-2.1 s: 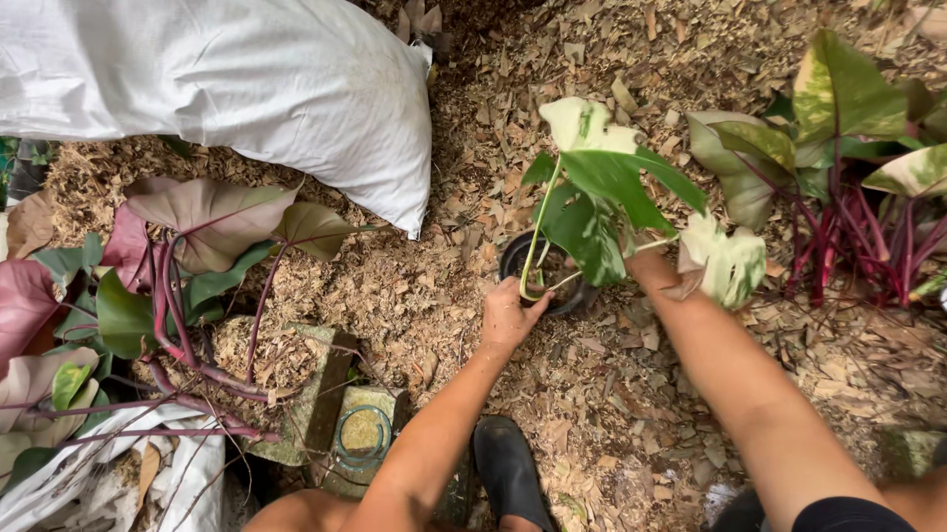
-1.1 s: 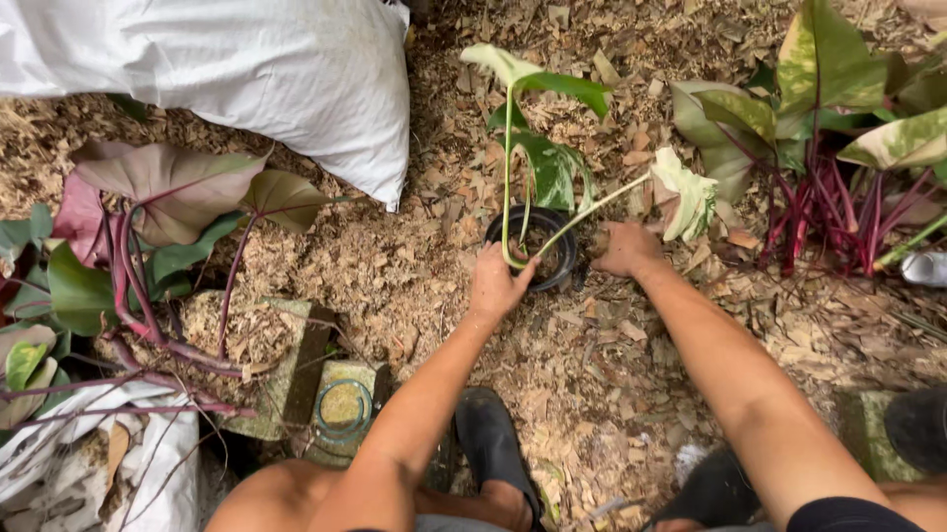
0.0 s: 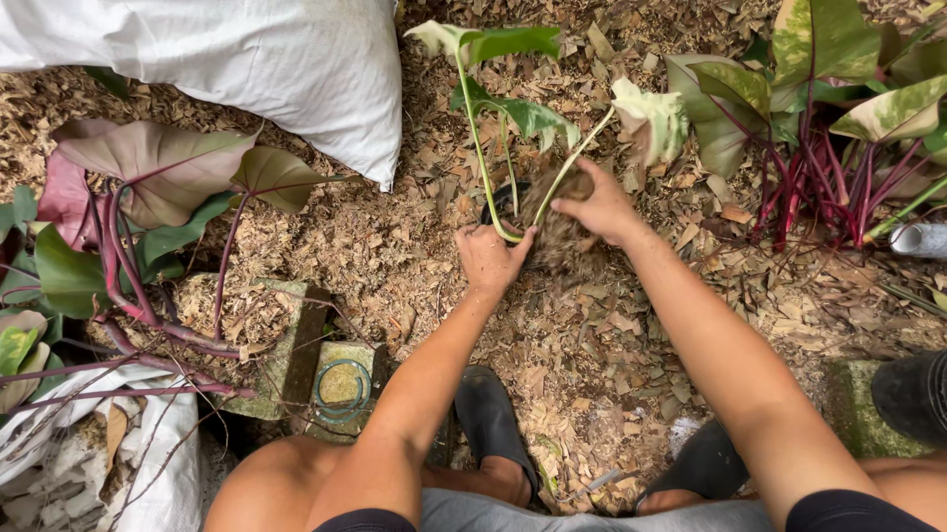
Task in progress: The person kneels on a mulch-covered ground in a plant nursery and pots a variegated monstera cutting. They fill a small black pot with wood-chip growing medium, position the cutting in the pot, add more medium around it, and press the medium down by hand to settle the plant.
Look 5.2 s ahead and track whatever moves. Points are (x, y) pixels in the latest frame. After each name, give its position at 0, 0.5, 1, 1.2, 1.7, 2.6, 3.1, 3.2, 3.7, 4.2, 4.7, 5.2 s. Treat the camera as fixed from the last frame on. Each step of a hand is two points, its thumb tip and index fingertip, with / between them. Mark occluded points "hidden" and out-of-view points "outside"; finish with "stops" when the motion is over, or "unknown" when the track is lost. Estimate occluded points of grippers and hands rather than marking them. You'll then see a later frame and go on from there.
variegated monstera cutting: (530, 126) (533, 134) (528, 108) (519, 113) (520, 105) (503, 128) (496, 125) (490, 132) stops
left hand: (534, 231)/(522, 237) (542, 236)/(522, 241) (561, 229)/(530, 230) (558, 226)/(532, 234) (561, 210)/(522, 229) (552, 221)/(528, 231) (546, 237)/(508, 209) (533, 225)/(474, 184) (519, 216)/(517, 205) (527, 203)/(504, 222) (529, 198)/(505, 218) (524, 198)/(507, 207)
right hand: (557, 205)/(576, 162) (542, 223)/(540, 211) (560, 225)/(560, 182) (572, 293)/(567, 237) (614, 227)/(595, 228) (545, 266)/(556, 257) (557, 233)/(552, 226) (565, 226)/(545, 217) (556, 183)/(537, 166) (604, 283)/(598, 244) (575, 239)/(582, 226) (520, 295)/(532, 277)

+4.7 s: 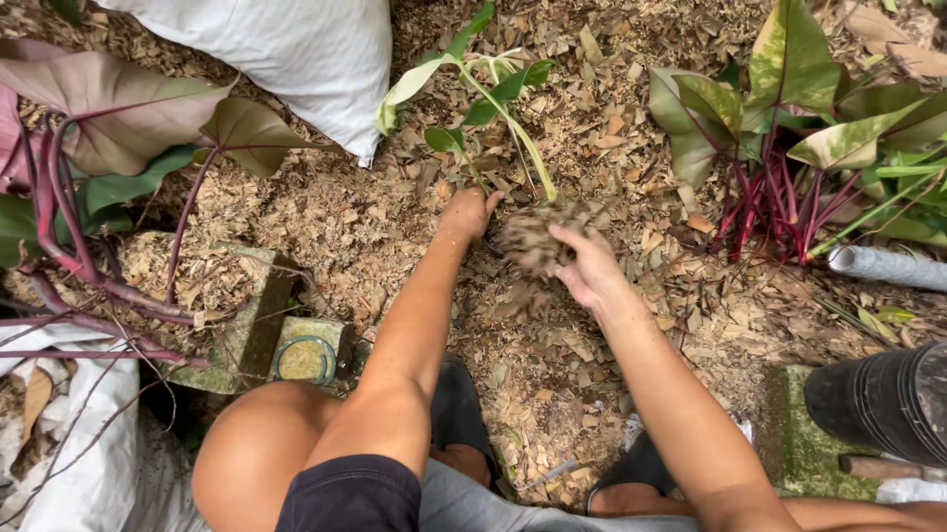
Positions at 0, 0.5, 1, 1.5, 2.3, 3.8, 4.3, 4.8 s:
variegated monstera cutting: (491, 103) (491, 103) (491, 103) (491, 103) (566, 86) (519, 125) (533, 129) (533, 129)
left hand: (510, 187)/(484, 205) (506, 186)/(487, 194) (492, 236)/(470, 224) (493, 214)/(473, 195) (535, 220)/(526, 216) (523, 230)/(516, 222) (511, 242)/(489, 193) (496, 231)/(483, 190)
right hand: (554, 230)/(560, 219) (494, 282)/(507, 265) (550, 234)/(541, 236) (532, 286)/(550, 249) (585, 214)/(586, 205) (545, 228)/(544, 180) (543, 233)/(545, 187) (560, 224)/(560, 212)

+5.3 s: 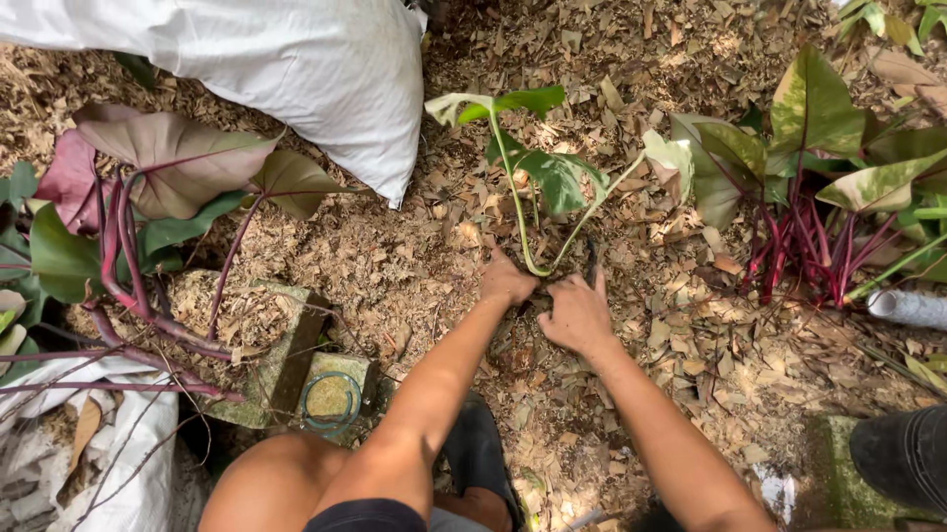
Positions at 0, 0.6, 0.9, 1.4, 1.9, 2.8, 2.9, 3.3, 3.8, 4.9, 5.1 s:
variegated monstera cutting: (556, 177) (556, 177) (556, 177) (556, 177) (556, 177) (556, 177) (556, 177) (556, 177) (556, 177) (513, 105) (517, 92)
small black plastic pot: (553, 266) (553, 266) (553, 266) (553, 266) (553, 266) (553, 266) (553, 266) (553, 266) (553, 260) (517, 248) (499, 237)
left hand: (543, 280)/(478, 237) (521, 261)/(498, 243) (513, 243)/(511, 221) (525, 247)/(532, 225) (527, 241)/(520, 234) (546, 277)/(517, 235) (544, 275)/(517, 229) (532, 257)/(518, 223) (533, 246)/(515, 207) (478, 250)/(476, 245) (460, 247)/(453, 224)
right hand: (544, 312)/(550, 296) (570, 227)/(569, 214) (591, 233)/(598, 234) (560, 190)/(569, 171) (565, 228)/(555, 225) (578, 278)/(578, 246) (581, 263)/(582, 237) (595, 248)/(607, 239) (590, 254)/(604, 229) (558, 236)/(548, 219) (542, 226)/(534, 208)

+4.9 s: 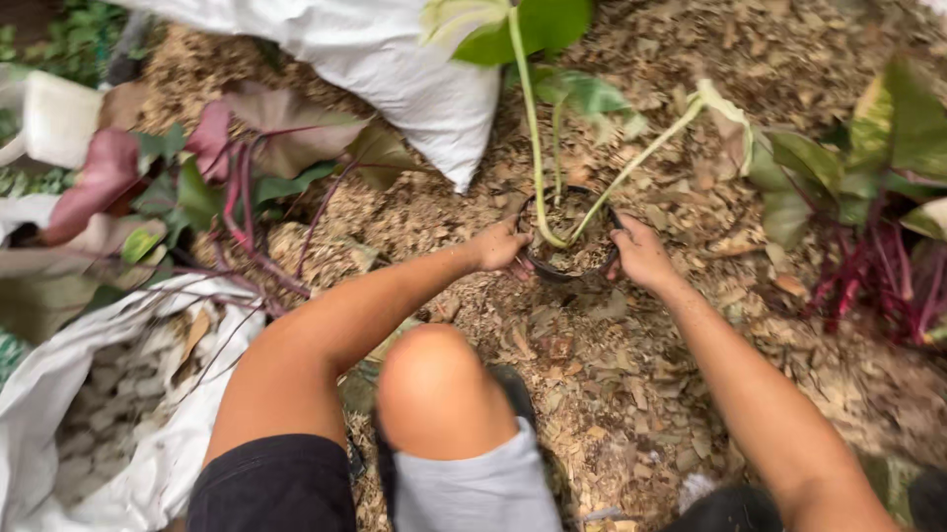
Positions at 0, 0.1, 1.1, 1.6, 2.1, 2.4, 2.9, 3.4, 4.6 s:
variegated monstera cutting: (580, 100) (584, 87) (204, 391) outside outside outside outside hidden hidden
small black plastic pot: (568, 235) (552, 221) (283, 486) outside outside outside outside hidden hidden
left hand: (532, 234)/(531, 231) (515, 227)/(511, 207) outside/(227, 508) outside outside outside outside (478, 236)/(481, 243) (616, 293)/(616, 285)
right hand: (610, 230)/(603, 215) (595, 219)/(591, 202) (380, 221)/(372, 230) unknown

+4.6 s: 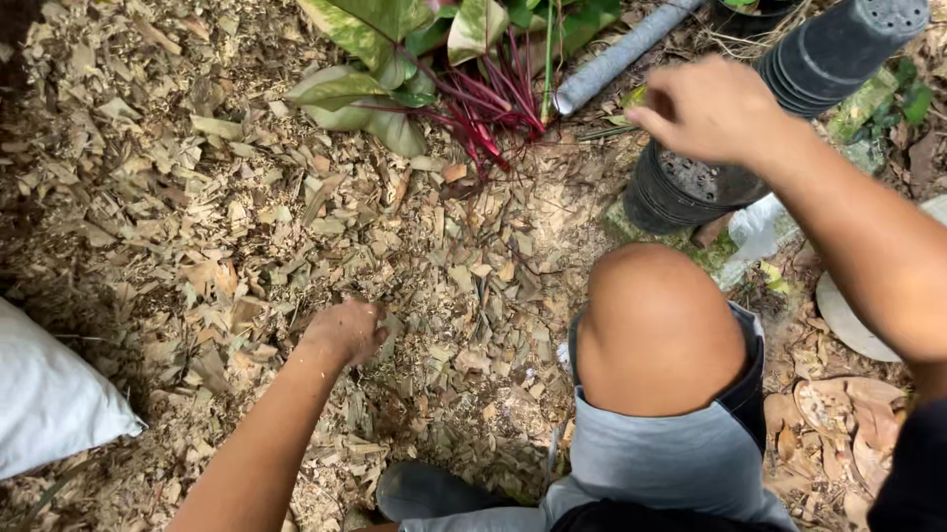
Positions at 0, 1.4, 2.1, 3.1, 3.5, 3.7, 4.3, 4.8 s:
small black plastic pot: (866, 33) (327, 263) (315, 287) (215, 289) (337, 297) (346, 295) (336, 290) (336, 290)
left hand: (384, 329)/(376, 319) (289, 293)/(284, 276) (271, 319)/(277, 300) (174, 333)/(166, 316) (286, 330)/(289, 316) (308, 328)/(298, 315) (370, 326)/(273, 284) (384, 330)/(286, 272)
right hand: (639, 119)/(667, 114) (367, 206)/(374, 197) (456, 269)/(462, 257) (372, 397)/(321, 401) (300, 230)/(234, 169) (321, 230)/(286, 193) (385, 258)/(360, 223) (274, 233)/(232, 205)

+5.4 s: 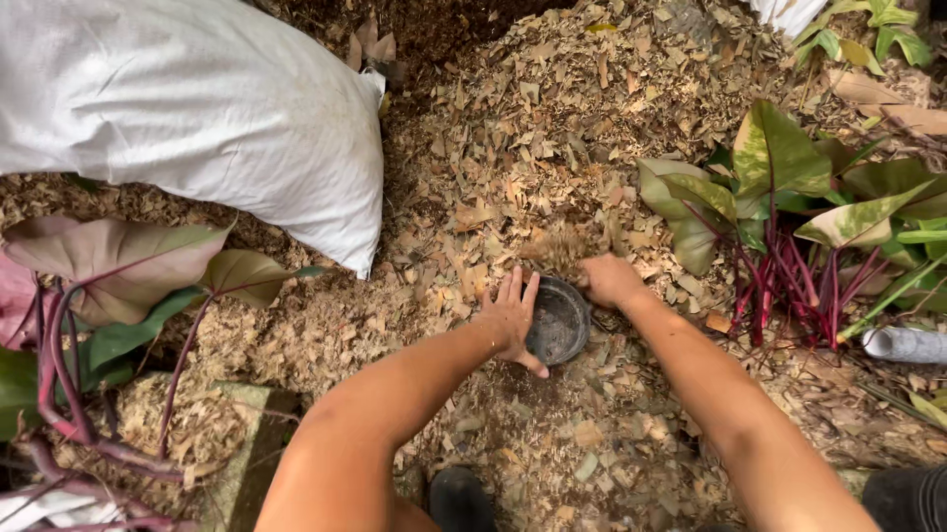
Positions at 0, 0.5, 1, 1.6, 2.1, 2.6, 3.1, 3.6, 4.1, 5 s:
left hand: (549, 377)/(535, 267) (563, 382)/(525, 270) (564, 367)/(542, 303) (521, 298)/(515, 277) (529, 307)/(515, 286) (563, 344)/(544, 326) (543, 335)/(544, 327) (538, 339)/(538, 326) (534, 338)/(523, 330) (515, 320)/(516, 319)
right hand: (585, 289)/(582, 276) (571, 273)/(582, 277) (537, 338)/(539, 319) (548, 336)/(555, 307) (569, 283)/(573, 278) (651, 252)/(641, 242) (651, 338)/(644, 343) (583, 363)/(575, 365) (545, 323)/(540, 324) (553, 342)/(543, 327)

